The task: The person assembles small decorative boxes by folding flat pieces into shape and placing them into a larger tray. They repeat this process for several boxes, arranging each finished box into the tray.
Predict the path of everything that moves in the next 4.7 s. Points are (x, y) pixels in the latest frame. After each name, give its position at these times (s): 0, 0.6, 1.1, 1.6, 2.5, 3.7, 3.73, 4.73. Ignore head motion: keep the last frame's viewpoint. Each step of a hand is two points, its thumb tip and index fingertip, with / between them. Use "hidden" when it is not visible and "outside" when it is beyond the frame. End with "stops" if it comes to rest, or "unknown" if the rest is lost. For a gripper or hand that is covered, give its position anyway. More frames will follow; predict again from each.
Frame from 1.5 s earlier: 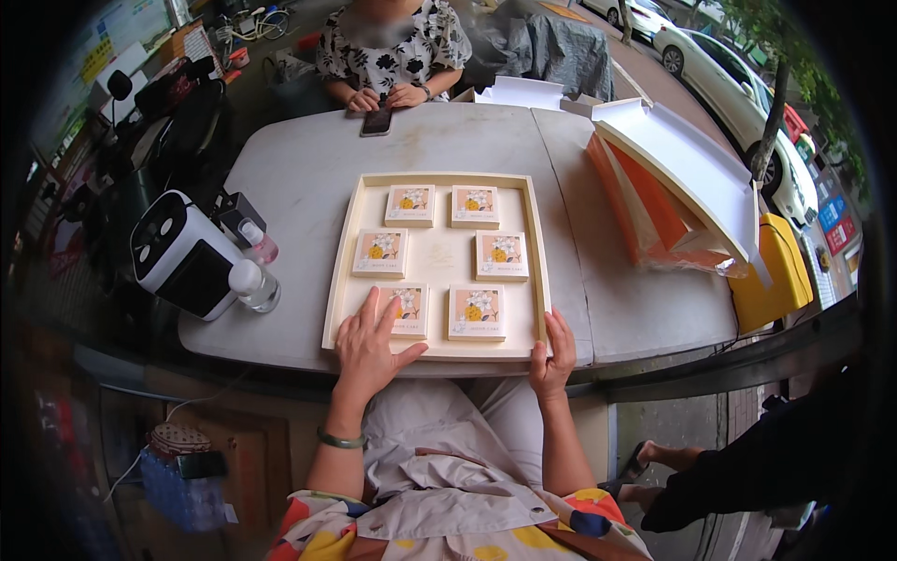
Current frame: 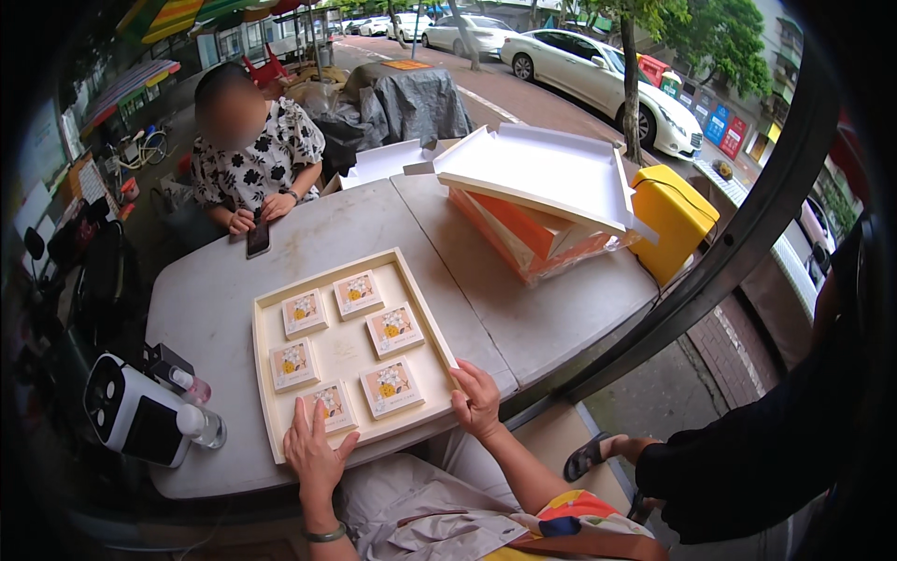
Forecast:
cream square tray holding six small boxes: (345, 349) (347, 349) (348, 349) (347, 351) (362, 358) (365, 321) stops
left hand: (357, 434)/(318, 403) (278, 442)/(253, 429) (271, 442)/(264, 427) (277, 442)/(268, 426) (278, 445)/(272, 428) (294, 412)/(291, 405) stops
right hand: (453, 390)/(454, 369) (450, 392)/(458, 364) (452, 390)/(460, 362) (462, 385)/(464, 357) (395, 283)/(417, 254) (480, 334)/(479, 330) stops

